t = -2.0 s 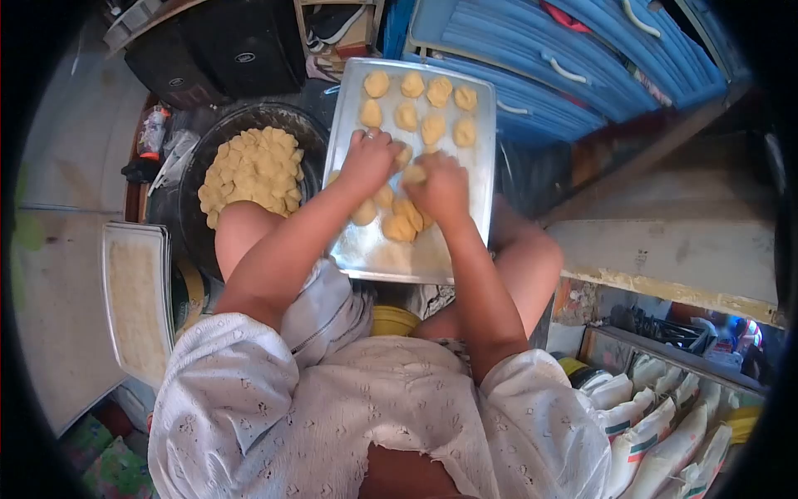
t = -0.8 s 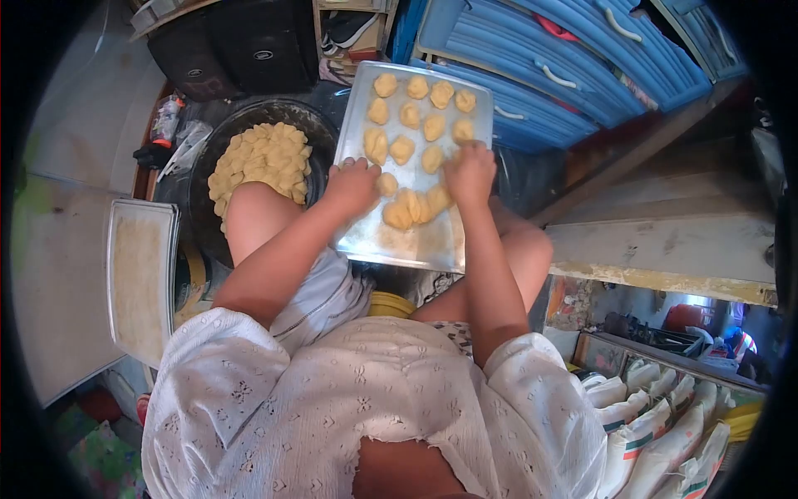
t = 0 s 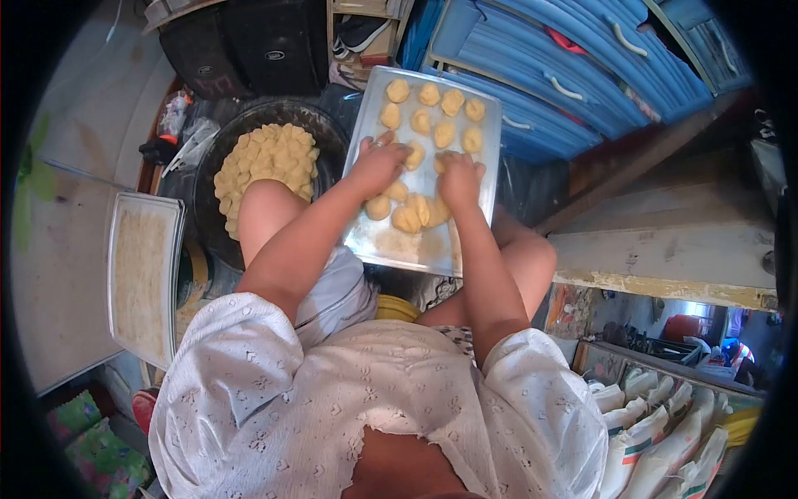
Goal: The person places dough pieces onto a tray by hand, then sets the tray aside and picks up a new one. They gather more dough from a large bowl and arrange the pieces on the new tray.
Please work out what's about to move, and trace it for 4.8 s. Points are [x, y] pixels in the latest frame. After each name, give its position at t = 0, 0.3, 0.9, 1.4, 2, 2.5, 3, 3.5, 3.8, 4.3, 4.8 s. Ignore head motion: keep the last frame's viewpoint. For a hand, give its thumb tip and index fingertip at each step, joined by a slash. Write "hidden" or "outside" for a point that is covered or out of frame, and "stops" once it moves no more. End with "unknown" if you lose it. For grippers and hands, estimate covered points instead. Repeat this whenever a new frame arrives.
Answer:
dough piece: [377, 206] [377, 206] [368, 203] [379, 183] stops
left hand: [399, 169]/[410, 150] [403, 170]/[408, 156] [365, 209]/[367, 187] [388, 182]/[378, 172] [436, 208]/[443, 200] [443, 174]/[446, 172] [435, 204]/[436, 202] [403, 207]/[408, 199] [376, 231]/[378, 210] [401, 247]/[400, 226] [423, 250]/[432, 230]
right hand: [446, 174]/[439, 157] [417, 178]/[418, 160] [411, 203]/[414, 194] [443, 205]/[453, 190] [467, 185]/[469, 180] [469, 176]/[467, 165] [454, 216]/[464, 203] [412, 242]/[427, 216] [406, 252]/[416, 224] [422, 253]/[433, 229] [443, 258]/[452, 241]

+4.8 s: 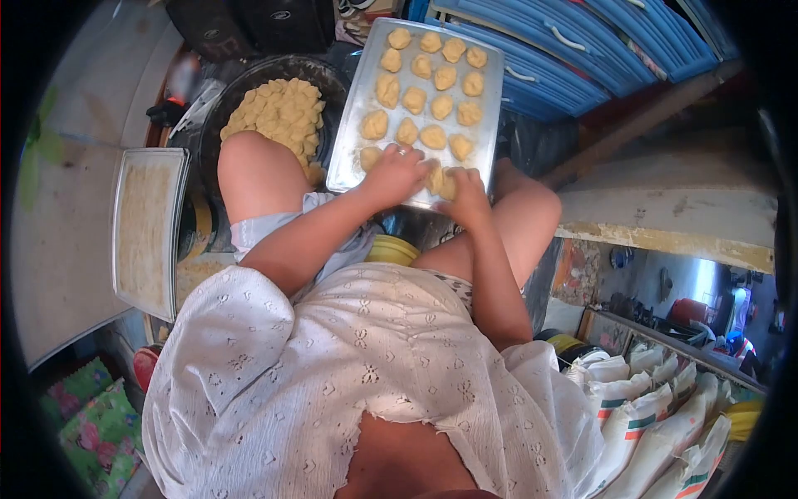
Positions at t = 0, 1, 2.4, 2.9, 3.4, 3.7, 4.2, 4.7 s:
left hand: [421, 184]/[430, 164] [403, 145]/[409, 128] [378, 129]/[379, 112] [380, 132]/[377, 113] [386, 135]/[381, 114] [401, 151]/[410, 134] [405, 171]/[411, 156] [398, 171]/[405, 160]
right hand: [442, 194]/[451, 177] [456, 145]/[465, 135] [411, 107]/[409, 92] [396, 98]/[389, 90] [408, 146]/[410, 125] [429, 143]/[434, 127] [430, 139]/[436, 128] [423, 177]/[434, 165]

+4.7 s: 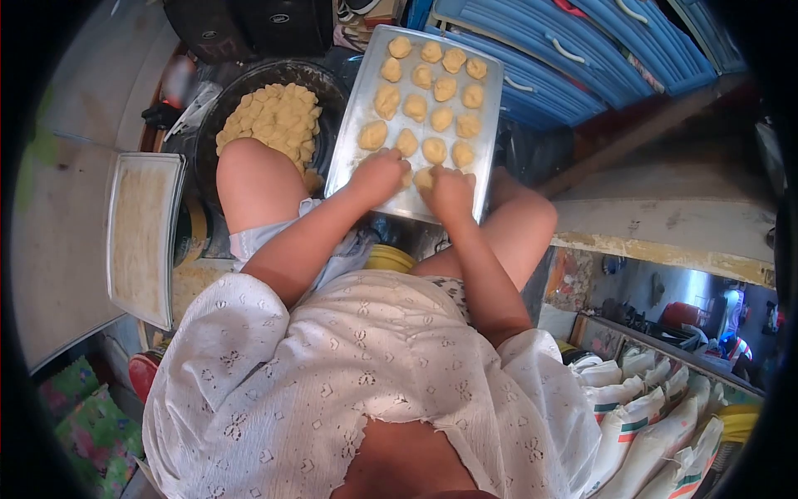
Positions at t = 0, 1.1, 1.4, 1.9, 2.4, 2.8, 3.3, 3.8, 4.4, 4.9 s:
metal baking tray: [143, 237] [143, 237] [143, 237] [143, 237] [146, 237] [159, 230] [380, 117] [421, 127] [415, 126] [415, 102]
left hand: [397, 183]/[404, 171] [389, 155]/[389, 144] [374, 134]/[371, 118] [172, 245]/[151, 236] [176, 270]/[167, 252] [127, 276]/[109, 285] [287, 143]/[296, 128] [350, 132]/[349, 115] [350, 132]/[348, 113] [229, 95]/[235, 79]
right hand: [422, 189]/[433, 177] [456, 159]/[472, 146] [446, 148]/[466, 132] [170, 205]/[184, 209] [170, 242]/[183, 243] [176, 200]/[174, 202] [484, 131]/[474, 119] [491, 141]/[495, 133] [446, 89]/[488, 65] [312, 70]/[330, 31]

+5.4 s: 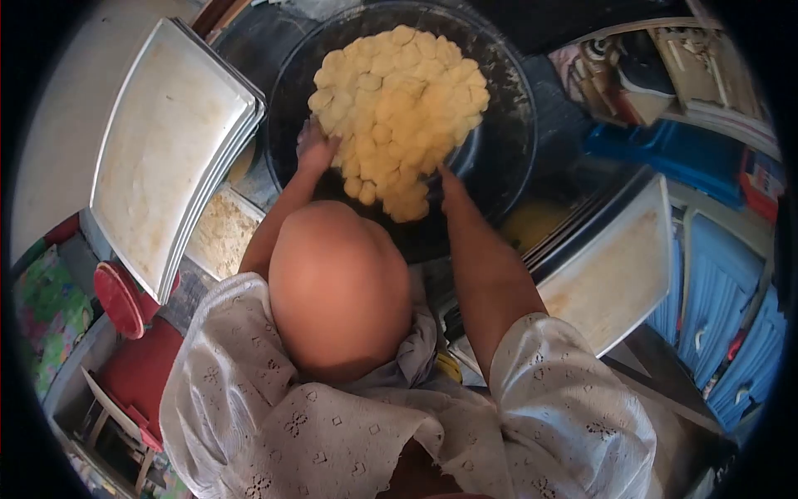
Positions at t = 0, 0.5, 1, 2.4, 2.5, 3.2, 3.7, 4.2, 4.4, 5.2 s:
bunch of dough pieces: [387, 181] [377, 189] [380, 195] [377, 197] [379, 199] [460, 139] [593, 328] [578, 314] [579, 307] [570, 310]
left hand: [337, 134]/[309, 115] [341, 148]/[336, 157] [369, 169]/[375, 174] [369, 168]/[378, 170] [372, 175]/[376, 176] [506, 152]/[492, 105] [608, 334]/[611, 279] [589, 319]/[585, 295] [562, 219]/[559, 211] [523, 253]/[524, 248]
right hand: [438, 162]/[437, 171] [411, 157]/[401, 168] [395, 162]/[386, 177] [369, 198]/[392, 173] [369, 203]/[392, 180] [445, 142]/[460, 97] [576, 339]/[613, 313] [602, 317]/[625, 303] [599, 310]/[619, 295] [601, 315]/[616, 298]

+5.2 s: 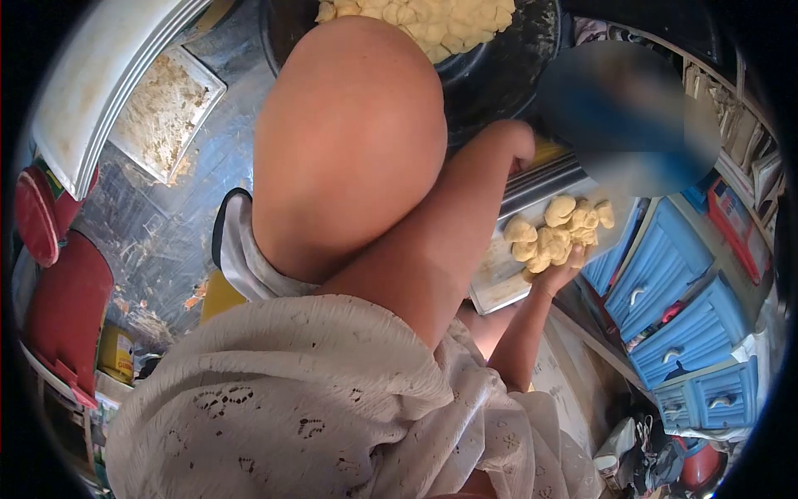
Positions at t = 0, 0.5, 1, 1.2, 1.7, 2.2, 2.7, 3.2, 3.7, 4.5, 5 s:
dough piece: hidden hidden hidden hidden hidden hidden hidden [588, 224] [645, 183] [641, 195] [639, 202]
dough piece: hidden hidden hidden hidden hidden hidden hidden [586, 223] [637, 186] [632, 212] hidden
dough piece: hidden hidden hidden hidden hidden hidden [604, 220] [605, 213] [634, 195] [631, 229] [622, 223]
left hand: [521, 169]/[518, 165] [525, 173]/[524, 170] [535, 176]/[528, 172] [534, 178]/[525, 173] [540, 180]/[528, 175] [551, 182]/[532, 177] [550, 184]/[530, 168] [577, 209]/[593, 197] [626, 180]/[639, 170] [635, 198]/[644, 190] [614, 214]/[624, 213]
right hand: [579, 246]/[586, 236] [578, 248]/[584, 240] [579, 248]/[584, 237] [577, 245]/[585, 239] [578, 245]/[586, 236] [575, 241]/[588, 240] [571, 243]/[587, 241] [600, 211]/[615, 203] [620, 193]/[637, 187] [628, 228]/[636, 225] [578, 257]/[592, 243]

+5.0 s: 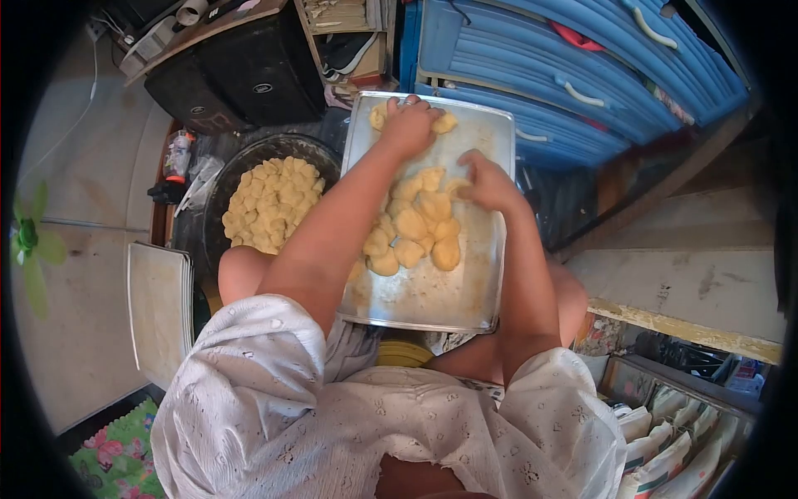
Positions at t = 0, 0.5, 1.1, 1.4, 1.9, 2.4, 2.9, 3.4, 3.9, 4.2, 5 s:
dough piece: [459, 187] [481, 126] stops
dough piece: [430, 178] [430, 178] [430, 178] [429, 178] [411, 154] [417, 158] [417, 158] [417, 158] [420, 159] [423, 160] [415, 162]
dough piece: [407, 188] [407, 188] [407, 188] [407, 188] [403, 181] [377, 152] [380, 154] stops
dough piece: hidden hidden hidden hidden [435, 204] [432, 206] [444, 156] [446, 164] stops
dough piece: hidden hidden hidden hidden hidden hidden [408, 222] [408, 222] [408, 222] [408, 222] [382, 198]
dough piece: hidden hidden hidden hidden hidden hidden [432, 211] [432, 211] [432, 211] [429, 212] [414, 201]
left hand: [433, 132]/[436, 117] [449, 134]/[444, 118] [413, 124]/[408, 114] [420, 127]/[414, 116] [402, 194]/[396, 177] [386, 165]/[389, 139] [399, 157]/[391, 137] [402, 157]/[393, 138] [444, 176]/[445, 157] [417, 173]/[422, 153] [376, 200]/[367, 192]
right hand: [461, 192]/[457, 168] [474, 132]/[486, 118] [444, 131]/[451, 113] [426, 162]/[434, 143] [416, 154]/[410, 139] [433, 220]/[422, 195] [436, 162]/[451, 151] [476, 168]/[486, 155] [471, 183]/[474, 162] [432, 205]/[438, 187] [412, 215]/[415, 189]

